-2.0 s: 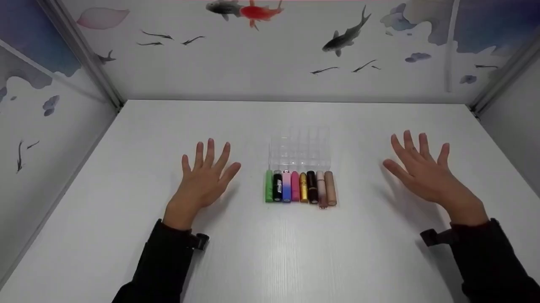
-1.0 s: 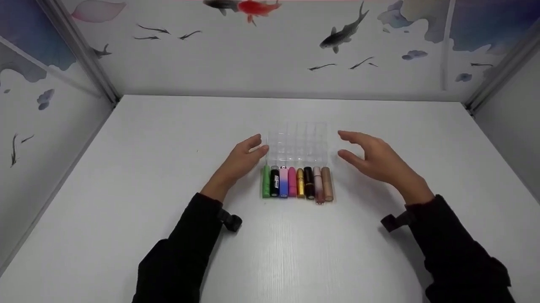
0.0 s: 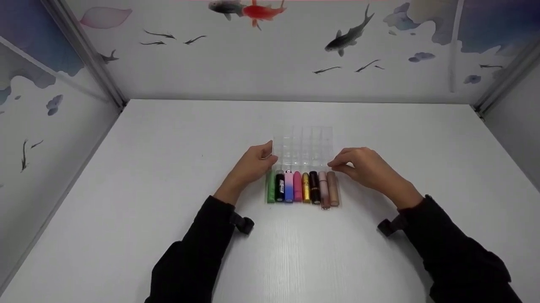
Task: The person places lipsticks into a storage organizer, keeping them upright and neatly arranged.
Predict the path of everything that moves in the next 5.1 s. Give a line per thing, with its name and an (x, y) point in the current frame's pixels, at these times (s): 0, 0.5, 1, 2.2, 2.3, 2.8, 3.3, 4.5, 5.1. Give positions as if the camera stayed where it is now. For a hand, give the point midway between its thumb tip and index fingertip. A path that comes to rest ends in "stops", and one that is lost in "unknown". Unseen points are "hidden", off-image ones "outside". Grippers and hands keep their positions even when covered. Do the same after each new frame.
tan lipstick tube: (333, 189) (333, 189) (338, 193) (341, 196) (341, 196) (344, 185) (324, 158) (301, 141) (298, 140)
left hand: (280, 149) (278, 151) (278, 152) (279, 152) (278, 152) (278, 149) (309, 155) (295, 149) (289, 147)
right hand: (336, 170) (340, 178) (342, 185) (347, 187) (347, 186) (354, 178) (336, 157) (320, 140) (317, 141)

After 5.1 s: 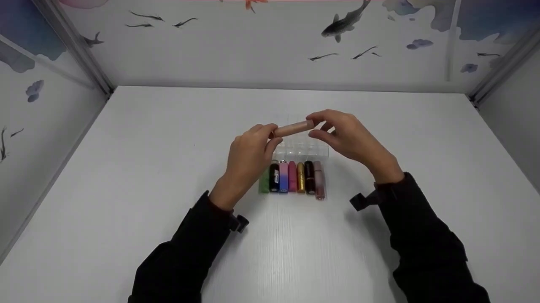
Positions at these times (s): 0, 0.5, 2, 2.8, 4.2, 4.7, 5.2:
tan lipstick tube: (294, 129) (293, 129) (302, 144) (303, 145) (326, 119) (325, 121) (323, 130)
left hand: (284, 136) (285, 137) (304, 167) (306, 169) (276, 143) stops
right hand: (313, 130) (312, 129) (305, 130) (304, 131) (332, 110) (329, 113) (327, 122)

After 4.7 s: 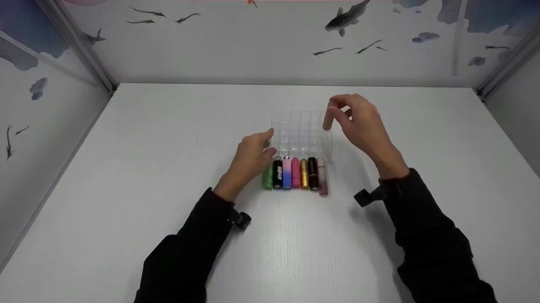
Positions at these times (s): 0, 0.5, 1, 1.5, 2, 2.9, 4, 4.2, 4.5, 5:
left hand: (279, 141) (278, 141) (278, 142) (278, 142) (278, 142) (278, 142) (277, 143) (277, 144) (273, 154) (272, 163)
right hand: (333, 109) (331, 118) (331, 119) (331, 119) (328, 136) (331, 142) (334, 150) stops

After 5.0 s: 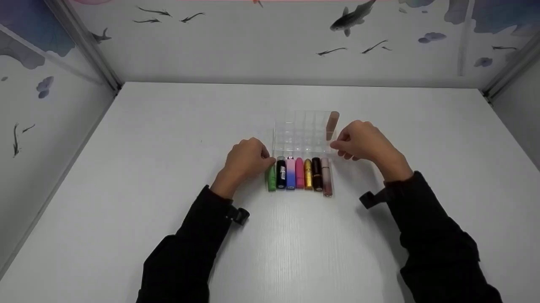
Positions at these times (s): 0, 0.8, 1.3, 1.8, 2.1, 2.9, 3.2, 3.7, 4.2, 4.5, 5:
green lip balm tube: (272, 175) (267, 179) (283, 154) (299, 135) (296, 122) (295, 122) (297, 124) (299, 126) (298, 126) (297, 127) (295, 131)
left hand: (276, 162) (279, 163) (284, 136) (288, 129) (282, 120) (281, 119) (284, 121) (286, 122) stops
right hand: (338, 151) (338, 151) (339, 151) (339, 151) (339, 151) (323, 127) (316, 132) (315, 139) (314, 139) (312, 143) (308, 150)

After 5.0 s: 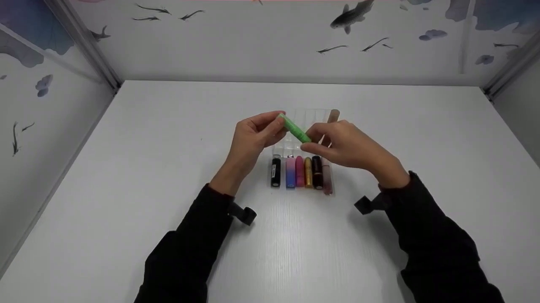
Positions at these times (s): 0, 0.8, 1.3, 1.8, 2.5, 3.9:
green lip balm tube: (295, 130) (292, 136) (291, 139) (290, 142) (291, 142) (286, 134)
right hand: (308, 149) (302, 159) (301, 165) (300, 169) (308, 161) (335, 157)

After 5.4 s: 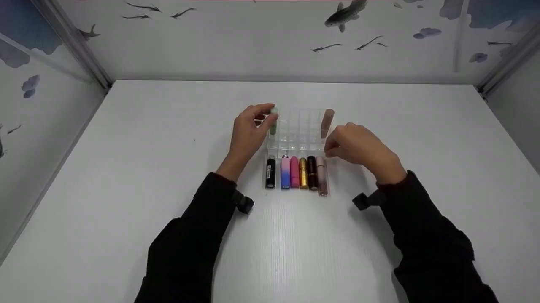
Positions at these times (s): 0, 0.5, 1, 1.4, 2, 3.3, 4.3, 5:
left hand: (280, 112) (277, 112) (278, 133) (276, 149) (276, 150) (273, 152) stops
right hand: (330, 157) (330, 156) (331, 157) (330, 157) (331, 157) (324, 166) (327, 168) (331, 170)

